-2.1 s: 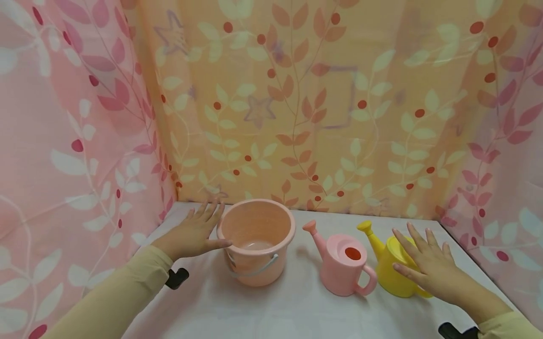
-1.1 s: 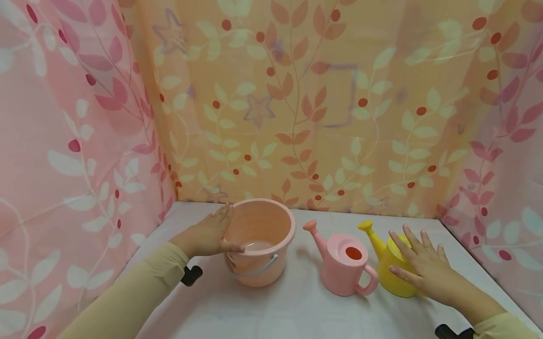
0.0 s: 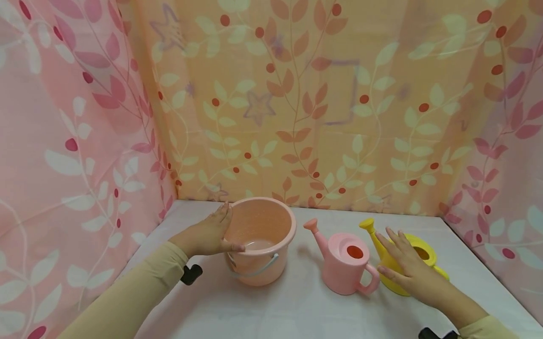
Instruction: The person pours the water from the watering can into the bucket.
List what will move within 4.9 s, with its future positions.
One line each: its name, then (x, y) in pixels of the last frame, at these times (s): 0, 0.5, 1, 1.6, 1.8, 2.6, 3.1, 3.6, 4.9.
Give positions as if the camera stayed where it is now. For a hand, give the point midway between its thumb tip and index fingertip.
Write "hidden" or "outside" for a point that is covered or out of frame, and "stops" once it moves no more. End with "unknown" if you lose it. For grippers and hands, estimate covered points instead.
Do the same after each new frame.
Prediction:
pink watering can: (344, 266) (344, 266) (344, 266) (344, 266) (344, 266) (344, 265) (344, 266) (345, 264) (357, 241)
right hand: (377, 252) (365, 259) (365, 265) (366, 281) (364, 280) (364, 280) (364, 280) (366, 263) (383, 242)

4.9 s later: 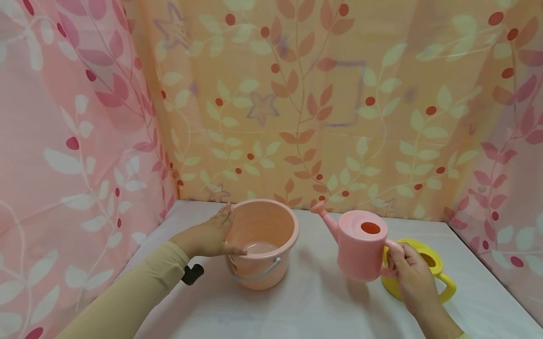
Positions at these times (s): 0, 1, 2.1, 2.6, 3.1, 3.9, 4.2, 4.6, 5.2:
pink watering can: (361, 247) (348, 223) (336, 218) (336, 218) (334, 215) (329, 213) stops
right hand: (388, 248) (377, 219) (353, 206) (351, 203) (350, 202) (343, 199) (340, 201) stops

